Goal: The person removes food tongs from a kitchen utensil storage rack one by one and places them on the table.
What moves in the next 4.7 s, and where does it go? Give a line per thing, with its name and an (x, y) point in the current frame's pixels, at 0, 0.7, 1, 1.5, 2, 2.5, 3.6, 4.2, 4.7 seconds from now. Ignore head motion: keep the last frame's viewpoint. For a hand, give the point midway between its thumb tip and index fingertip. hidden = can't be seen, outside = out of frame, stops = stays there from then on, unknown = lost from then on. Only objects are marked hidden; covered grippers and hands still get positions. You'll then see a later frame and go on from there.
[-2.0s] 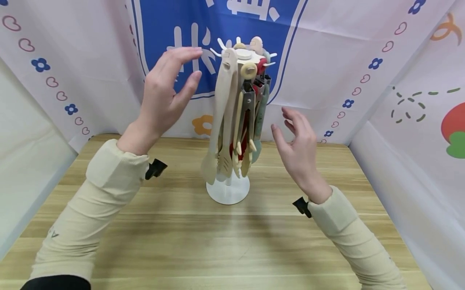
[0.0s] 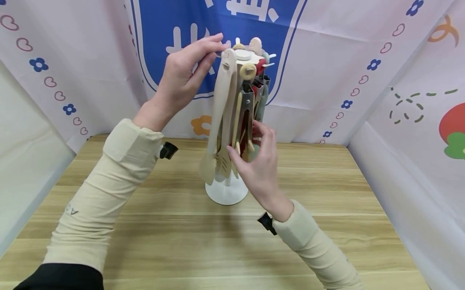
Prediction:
yellow silicone and steel tongs: (245, 123) (246, 123) (247, 122) (258, 122) (272, 127) (284, 131) (298, 147) (299, 157) (298, 165)
right hand: (234, 134) (238, 133) (239, 133) (249, 135) (263, 139) (275, 141) (291, 147) (292, 154) (291, 161)

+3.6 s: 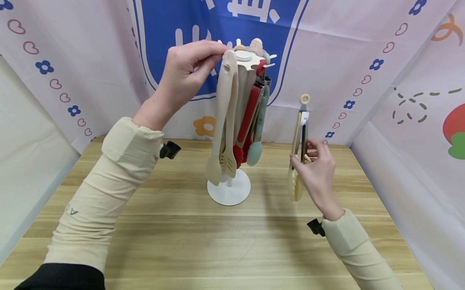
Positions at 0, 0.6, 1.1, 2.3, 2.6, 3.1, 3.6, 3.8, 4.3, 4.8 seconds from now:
yellow silicone and steel tongs: (300, 147) (301, 157) (299, 165) (295, 177) (294, 177) (293, 180) (292, 182) stops
right hand: (292, 148) (294, 154) (292, 161) (287, 176) (286, 178) (286, 180) (285, 181) (284, 182) (283, 182) (284, 169)

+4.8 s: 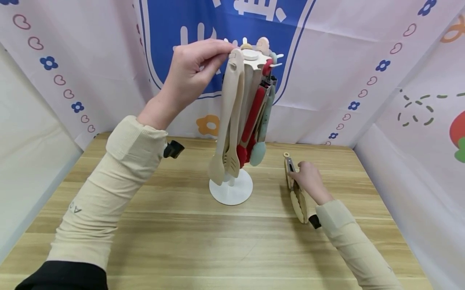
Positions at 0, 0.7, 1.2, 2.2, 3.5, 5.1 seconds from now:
red silicone and steel tongs: (254, 114) (254, 114) (254, 114) (254, 114) (253, 114) (266, 121)
right hand: (287, 170) (284, 141) (283, 129) (267, 106) (252, 95) (269, 98)

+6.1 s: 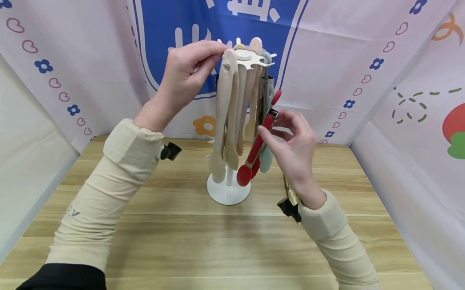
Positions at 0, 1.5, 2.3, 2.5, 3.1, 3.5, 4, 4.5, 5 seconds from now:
red silicone and steel tongs: (260, 141) (297, 147) (315, 148) (319, 150) (329, 155) (330, 163) (332, 169) stops
right hand: (260, 123) (298, 124) (315, 124) (320, 125) (327, 130) (328, 137) (327, 145) (327, 147) (326, 155)

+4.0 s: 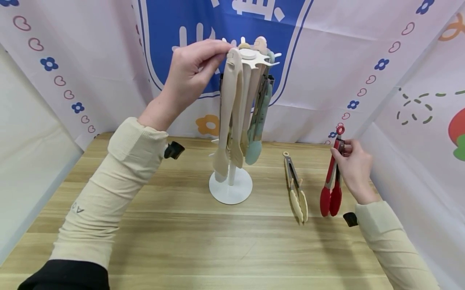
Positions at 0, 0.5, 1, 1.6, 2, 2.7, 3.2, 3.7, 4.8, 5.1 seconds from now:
red silicone and steel tongs: (335, 170) (333, 171) (333, 173) (329, 173) (325, 174) (319, 176) (317, 181) (316, 183) (314, 186) (314, 186)
right hand: (331, 146) (331, 147) (329, 155) (322, 159) (317, 162) (311, 164) (308, 167) (307, 169) stops

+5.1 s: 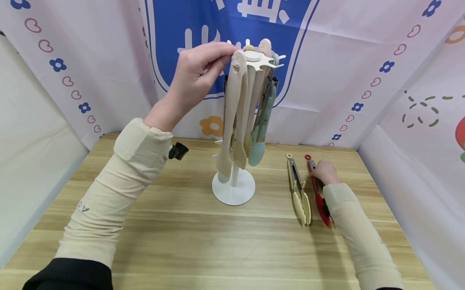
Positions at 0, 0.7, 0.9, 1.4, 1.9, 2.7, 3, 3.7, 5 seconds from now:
teal silicone and steel tongs: (265, 113) (265, 113) (265, 113) (265, 113) (265, 113) (265, 113) (265, 113) (266, 113) (283, 114)
right hand: (307, 173) (294, 150) (291, 146) (280, 132) (273, 122) (258, 126) (257, 126) (257, 126) (273, 125)

